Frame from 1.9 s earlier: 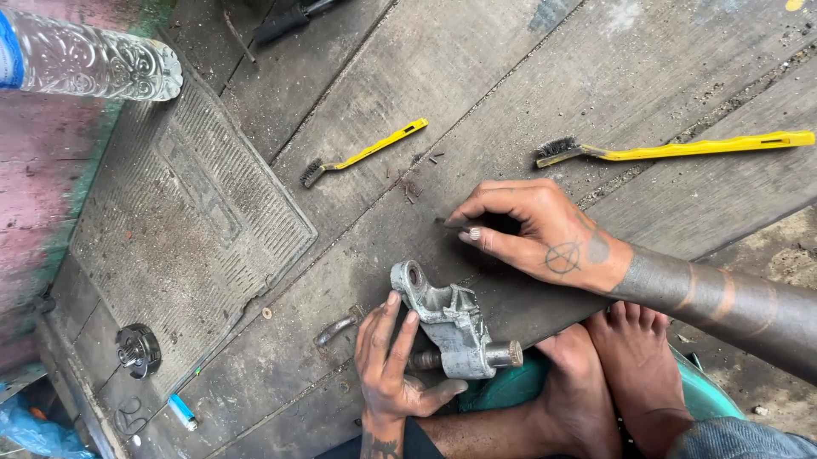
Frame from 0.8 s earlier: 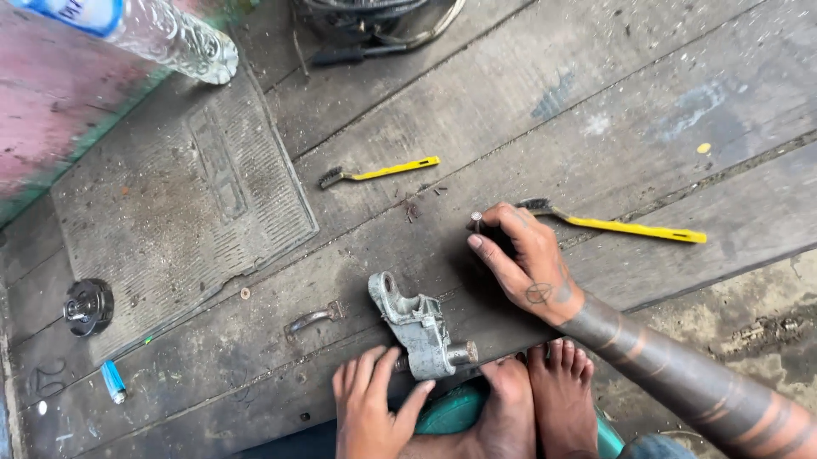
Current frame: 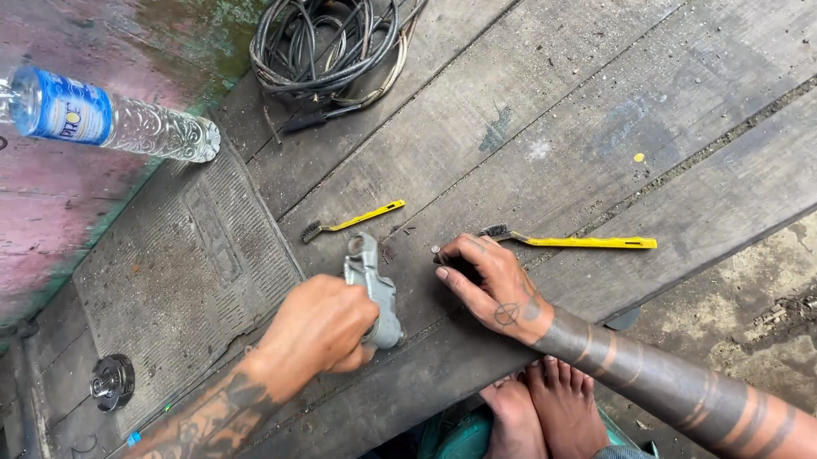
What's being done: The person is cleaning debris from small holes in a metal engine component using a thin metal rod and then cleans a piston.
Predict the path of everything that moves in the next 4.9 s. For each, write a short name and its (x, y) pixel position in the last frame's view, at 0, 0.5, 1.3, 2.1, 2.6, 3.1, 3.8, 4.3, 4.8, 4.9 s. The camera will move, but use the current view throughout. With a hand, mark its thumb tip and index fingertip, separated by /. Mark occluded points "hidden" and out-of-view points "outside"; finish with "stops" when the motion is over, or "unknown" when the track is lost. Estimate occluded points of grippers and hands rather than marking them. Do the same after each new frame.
gray metal engine bracket with bolt: (371, 291) (358, 286) (368, 275) (375, 381) (410, 397) (416, 392) (415, 394) (420, 394) (419, 397) (420, 401)
thin metal rod: (437, 252) (437, 252) (437, 253) (437, 253) (439, 295) (417, 332) hidden hidden hidden hidden
left hand: (368, 347)/(336, 330) (355, 343)/(326, 348) (376, 335)/(347, 330) (374, 447)/(343, 423) (420, 431)/(386, 433) (438, 433)/(397, 423) (431, 442)/(378, 386) (422, 429)/(386, 357) stops
right hand: (440, 271)/(446, 263) (443, 269)/(446, 259) (442, 269)/(446, 260) (442, 271)/(448, 260) (426, 315)/(429, 301) (421, 340)/(420, 332) (432, 354)/(424, 336) (426, 354)/(413, 334) (440, 319)/(458, 346) (434, 347)/(452, 352)

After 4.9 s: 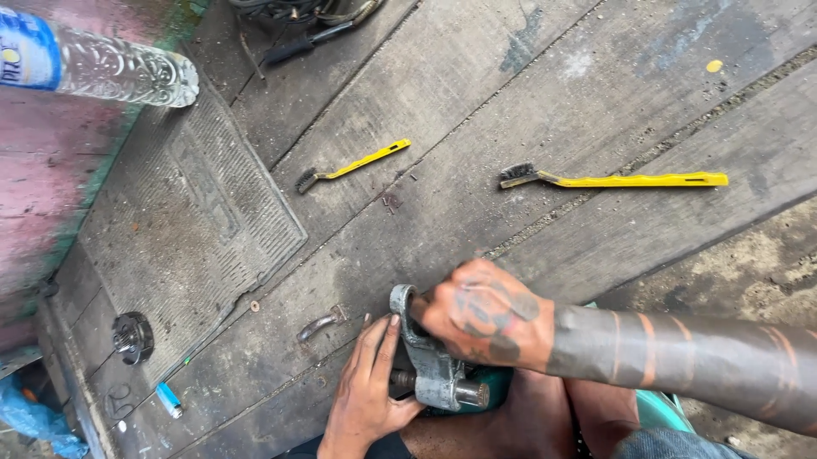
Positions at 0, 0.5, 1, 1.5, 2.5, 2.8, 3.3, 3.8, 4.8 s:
gray metal engine bracket with bolt: (431, 360) (424, 354) (424, 350) (415, 343) (373, 383) (414, 391) (418, 384) (423, 387) (421, 396)
thin metal rod: hidden hidden (441, 260) (442, 260) hidden hidden (421, 324) stops
left hand: (431, 386)/(396, 320) (435, 387)/(383, 333) (434, 391)/(416, 389) (420, 396)/(412, 371) (382, 418)/(346, 371) (396, 430)/(395, 379) (411, 450)/(401, 361) (421, 448)/(408, 365) outside/(401, 371)
right hand: (445, 310)/(466, 314) (448, 280)/(461, 267) (443, 268)/(464, 259) (445, 267)/(466, 257) (433, 329)/(446, 320) (437, 336)/(439, 328) (435, 336)/(457, 335) (436, 347)/(438, 341) (439, 335)/(444, 331)

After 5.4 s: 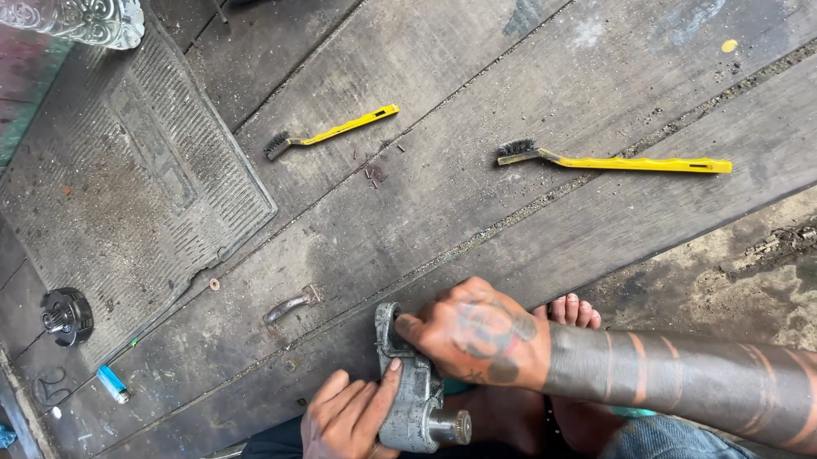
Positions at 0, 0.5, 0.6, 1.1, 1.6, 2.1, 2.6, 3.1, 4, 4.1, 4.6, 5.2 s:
thin metal rod: hidden hidden hidden (417, 309) (411, 312) hidden hidden hidden hidden hidden (420, 291) hidden
left hand: (404, 452)/(397, 362) (398, 426)/(393, 359) (396, 419)/(391, 361) (392, 445)/(390, 358) (412, 443)/(402, 353) (414, 447)/(405, 357) (439, 426)/(402, 357) (387, 398)/(390, 352) (394, 419)/(405, 358) (397, 411)/(404, 354) (418, 414)/(400, 347) (398, 411)/(402, 353)
right hand: (424, 343)/(421, 333) (421, 318)/(427, 319) (421, 315)/(427, 317) (432, 318)/(432, 314) (429, 321)/(441, 318) (431, 337)/(430, 342) (423, 316)/(404, 308) (432, 311)/(434, 315) (413, 330)/(413, 313) (412, 311)/(412, 304) (438, 295)/(441, 301) (440, 342)/(423, 332)

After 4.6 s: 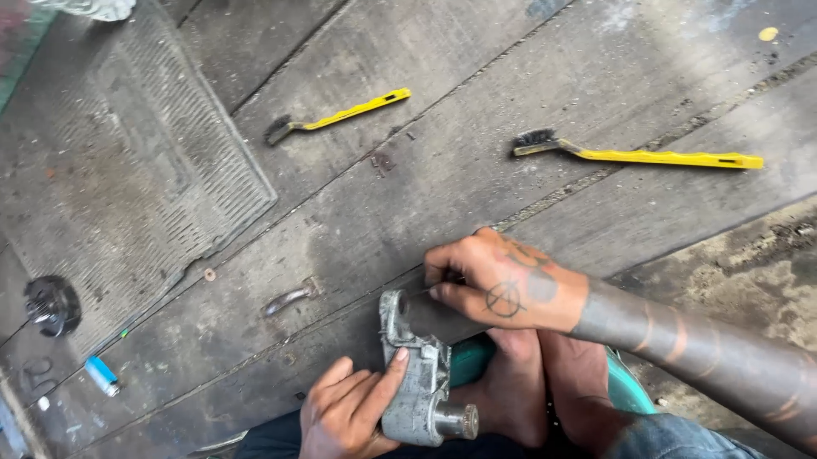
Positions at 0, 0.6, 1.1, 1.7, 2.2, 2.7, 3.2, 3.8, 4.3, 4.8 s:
gray metal engine bracket with bolt: (415, 374) (418, 379) (406, 371) (400, 373) (387, 372) (300, 307) (348, 269) (347, 275) (357, 298) (372, 369)
thin metal rod: (424, 289) hidden hidden (412, 304) (426, 294) (439, 274) (445, 275) (442, 273) (446, 273) (438, 268)
left hand: (423, 417)/(403, 347) (403, 414)/(405, 353) (406, 399)/(393, 348) (407, 403)/(381, 347) (383, 389)/(367, 344) (279, 340)/(307, 292) (350, 297)/(363, 270) (342, 303)/(364, 273) (325, 312)/(363, 287) (368, 405)/(349, 366)
right hand: (443, 293)/(446, 300) (443, 341)/(425, 330) (416, 320)/(404, 308) (427, 307)/(436, 311) (429, 302)/(426, 300) (440, 281)/(435, 278) (447, 281)/(437, 277) (444, 280)/(436, 275) (447, 278)/(437, 273) (439, 275)/(433, 269)

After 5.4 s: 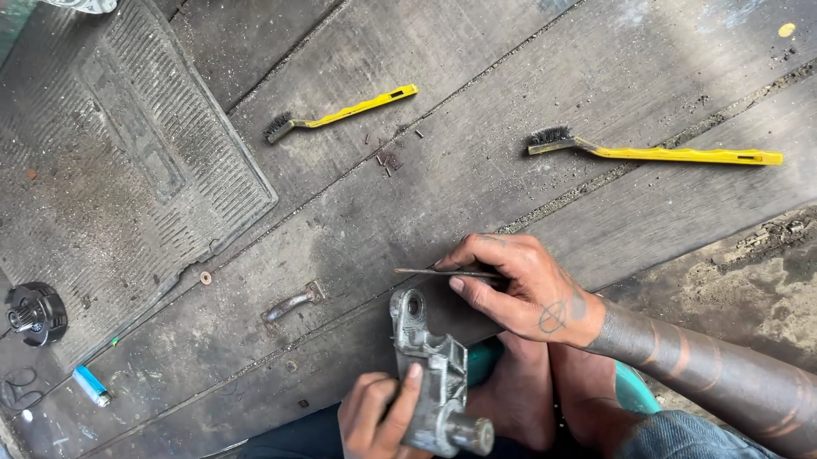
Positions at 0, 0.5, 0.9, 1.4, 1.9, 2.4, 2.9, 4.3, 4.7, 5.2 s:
gray metal engine bracket with bolt: (430, 374) (356, 360) (351, 352) (338, 340) (344, 347) stops
thin metal rod: (447, 272) (446, 275) (440, 290) (406, 297) (402, 294) (402, 299) (402, 301) (407, 298) (401, 303) (396, 298)
left hand: (418, 434)/(415, 369) (386, 394)/(342, 364) (369, 384)/(333, 352) (334, 374)/(297, 334) (349, 386)/(309, 341) (354, 395)/(327, 348) (357, 390)/(341, 340) (347, 386)/(338, 340) (357, 391)/(341, 342) (358, 386)/(338, 340)
right hand: (454, 281)/(445, 273) (463, 283)/(457, 278) (447, 293)/(448, 291) (448, 307)/(422, 295) (420, 300)/(428, 297) (413, 305)/(420, 298) (407, 306)/(420, 305) (418, 303)/(436, 307) (431, 328)/(426, 320) (411, 303)/(422, 302)

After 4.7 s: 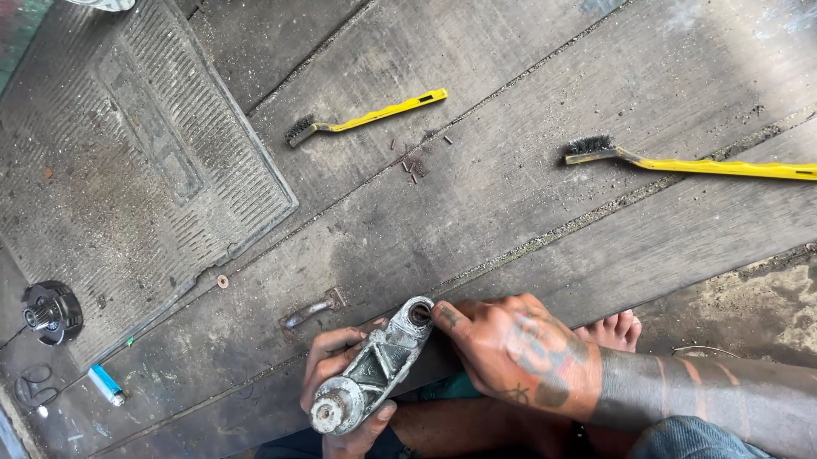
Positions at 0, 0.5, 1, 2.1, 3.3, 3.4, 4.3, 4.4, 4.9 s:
gray metal engine bracket with bolt: (375, 365) (373, 361) (371, 358) (381, 360) (386, 360) (385, 363) (403, 365) (405, 365) (411, 370)
left hand: (387, 408)/(367, 355) (387, 403)/(363, 352) (382, 403)/(363, 349) (400, 402)/(371, 354) (406, 402)/(374, 360) (406, 405)/(375, 358) (430, 402)/(391, 364) (434, 401)/(394, 367) (442, 401)/(399, 365)
right hand: (458, 340)/(452, 332) (439, 315)/(450, 313) (444, 318)/(459, 316) (451, 324)/(447, 309) (446, 316)/(454, 313) (445, 311)/(455, 313) (461, 323)/(458, 311) (477, 331)/(454, 313) (457, 316)/(463, 313)

